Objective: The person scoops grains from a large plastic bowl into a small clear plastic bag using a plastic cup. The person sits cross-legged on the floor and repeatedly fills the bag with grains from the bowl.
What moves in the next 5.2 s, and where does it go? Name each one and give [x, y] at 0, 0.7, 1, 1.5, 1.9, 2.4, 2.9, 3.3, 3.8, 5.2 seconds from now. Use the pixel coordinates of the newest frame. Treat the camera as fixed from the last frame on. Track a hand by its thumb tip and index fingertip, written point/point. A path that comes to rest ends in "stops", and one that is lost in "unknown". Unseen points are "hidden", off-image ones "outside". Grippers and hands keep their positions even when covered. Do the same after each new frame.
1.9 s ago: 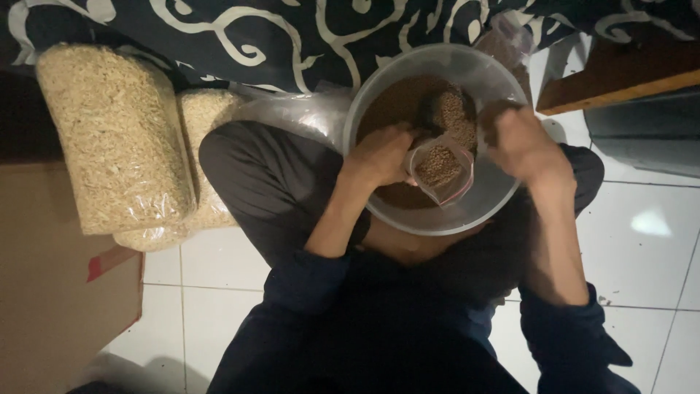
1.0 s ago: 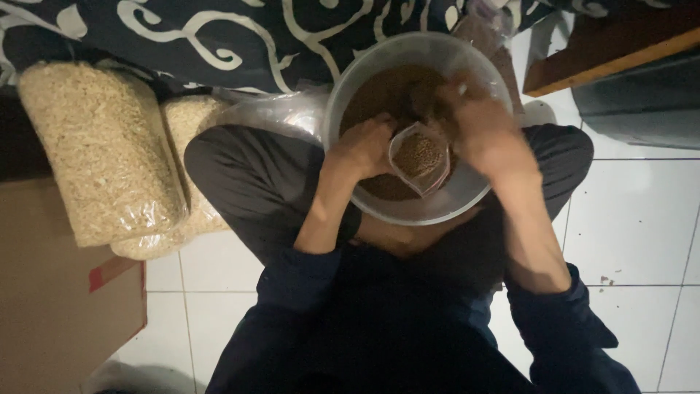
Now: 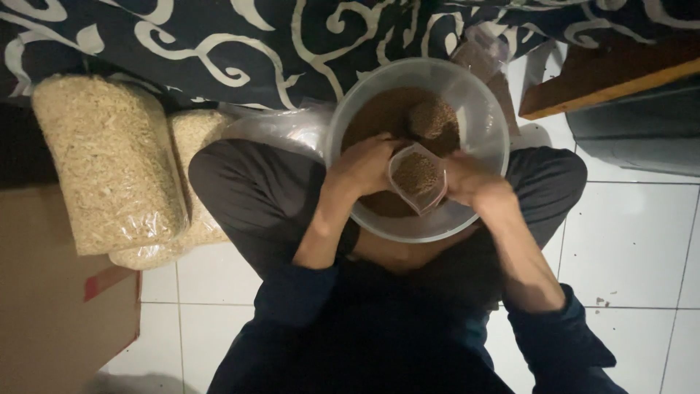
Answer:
small plastic scoop cup: [431, 119] [430, 120] [429, 117] [428, 117] [421, 116] [420, 116] [423, 115] [416, 116] stops
left hand: [415, 185]/[409, 153] [406, 191]/[404, 150] [404, 193]/[404, 152] [404, 194]/[404, 150] [405, 194]/[406, 148] [403, 192]/[401, 155] [410, 193]/[405, 151] [403, 193]/[405, 151] stops
right hand: [441, 193]/[444, 184] [436, 196]/[443, 188] [450, 187]/[449, 175] [433, 164]/[454, 107] [452, 173]/[446, 96] [433, 148]/[436, 104] [436, 190]/[440, 180] [454, 165]/[432, 129] [424, 158]/[411, 119] [432, 149]/[420, 129]

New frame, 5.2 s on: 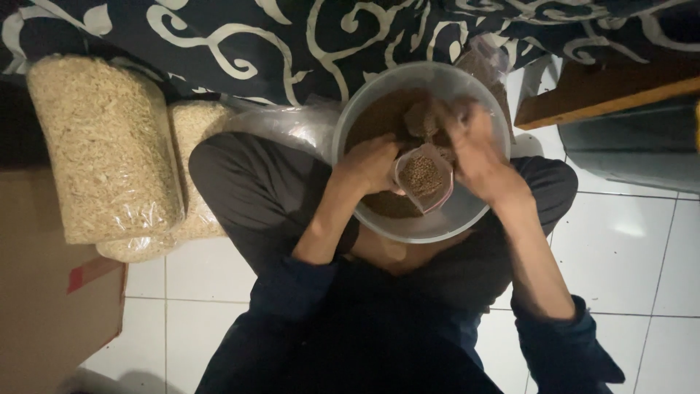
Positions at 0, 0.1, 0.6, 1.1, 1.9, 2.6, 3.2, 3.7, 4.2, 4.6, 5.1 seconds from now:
small plastic scoop cup: [422, 119] [425, 118] [424, 116] [431, 120] [431, 118] [435, 120] [433, 121] [431, 123] [441, 124] stops
right hand: [433, 149]/[423, 128] [436, 172]/[434, 161] [449, 166]/[445, 150] [438, 141]/[421, 98] [444, 149]/[425, 103] [451, 190]/[440, 176] [457, 186]/[453, 106] [456, 180]/[445, 105] [430, 198]/[434, 187] [450, 164]/[450, 141] [445, 185]/[424, 113]

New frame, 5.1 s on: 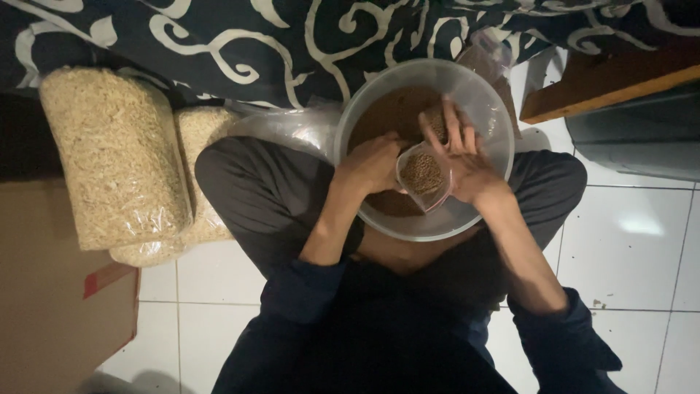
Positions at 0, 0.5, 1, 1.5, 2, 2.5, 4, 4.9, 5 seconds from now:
right hand: [447, 181]/[422, 109] [447, 193]/[454, 188] [456, 181]/[454, 152] [457, 180]/[425, 106] [445, 200]/[446, 199] [460, 182]/[450, 105] [438, 152]/[432, 110] [473, 174]/[484, 185] [461, 185]/[459, 165]

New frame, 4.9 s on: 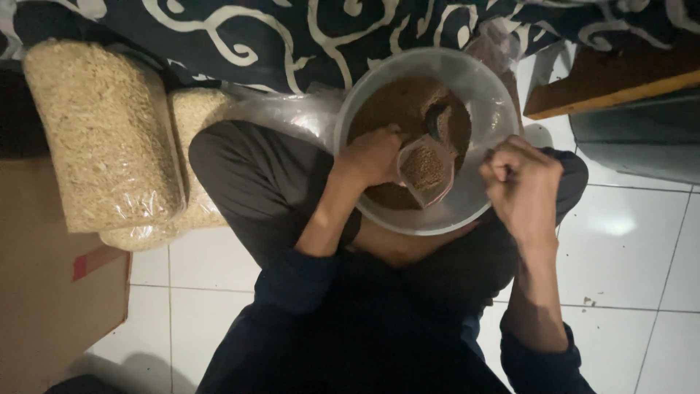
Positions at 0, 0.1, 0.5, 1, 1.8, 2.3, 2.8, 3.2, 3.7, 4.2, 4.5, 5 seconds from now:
right hand: [479, 171]/[491, 183] [467, 182]/[466, 162] [454, 206]/[452, 178] [434, 162]/[453, 130] [468, 136]/[472, 113] [469, 158]/[464, 123] [466, 167]/[471, 129] [445, 192]/[450, 185] [481, 175]/[483, 145] [443, 191]/[446, 184] [470, 179]/[468, 151] [448, 167]/[459, 115]

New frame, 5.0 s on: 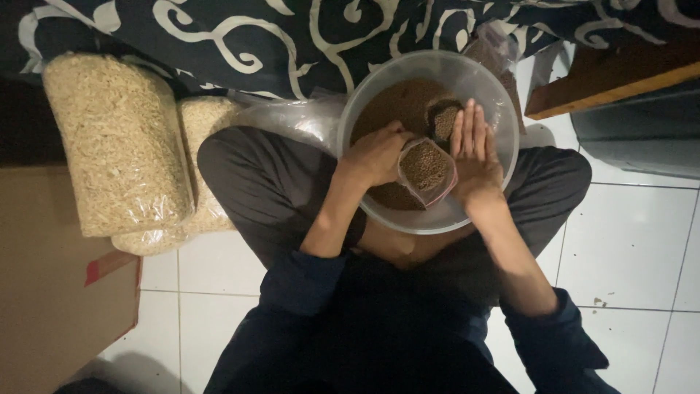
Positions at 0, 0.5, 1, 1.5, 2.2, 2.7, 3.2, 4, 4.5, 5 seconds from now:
small clear plastic bag of grains: [427, 172] [426, 171] [425, 172] [427, 169] [426, 168] [425, 168] [435, 145] [442, 146] stops
small plastic scoop cup: [443, 119] [446, 121] [452, 124] [444, 120] [444, 116] [457, 128] stops
left hand: [409, 183]/[412, 144] [410, 184]/[415, 141] [409, 181]/[412, 144] [411, 177]/[414, 142] [411, 173]/[413, 142] [401, 162]/[408, 141] [407, 147]/[411, 130] [404, 147]/[389, 126] stops
right hand: [450, 167]/[459, 116] [478, 155]/[466, 115] [450, 203]/[456, 200] [472, 157]/[456, 121] [450, 171]/[434, 100] [492, 134]/[469, 132] [459, 156]/[462, 137] [449, 169]/[451, 189] [458, 189]/[442, 192] [460, 189]/[444, 190]

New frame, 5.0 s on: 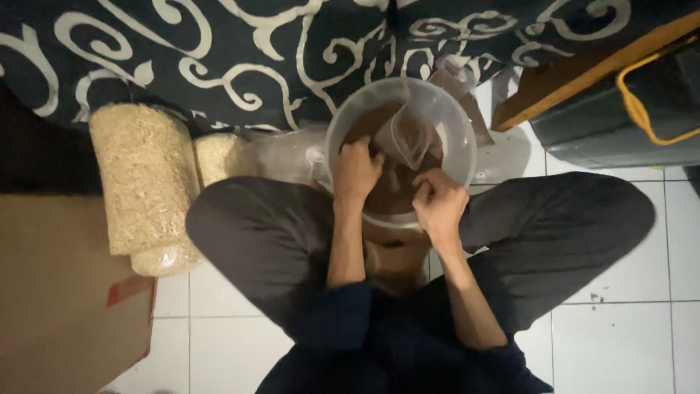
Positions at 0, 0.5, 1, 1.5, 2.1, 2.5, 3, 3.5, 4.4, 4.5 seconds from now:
small clear plastic bag of grains: [406, 137] [406, 137] [406, 137] [391, 142] [389, 137] [380, 152] [400, 156] stops
left hand: [380, 154]/[368, 140] [373, 159]/[367, 145] [372, 166]/[368, 170] [374, 168]/[371, 164] [394, 174]/[369, 136] [396, 173]/[369, 140] [375, 179]/[378, 131] [375, 169]/[367, 117] [390, 185]/[384, 133] [387, 181]/[386, 137]
right hand: [431, 184]/[418, 187] [416, 177]/[414, 181] [415, 179]/[422, 156] [394, 175]/[398, 177] [391, 172]/[390, 175] [424, 179]/[419, 160] [406, 183]/[410, 143] [425, 213]/[415, 199] [409, 192]/[411, 191] [414, 183]/[409, 178]

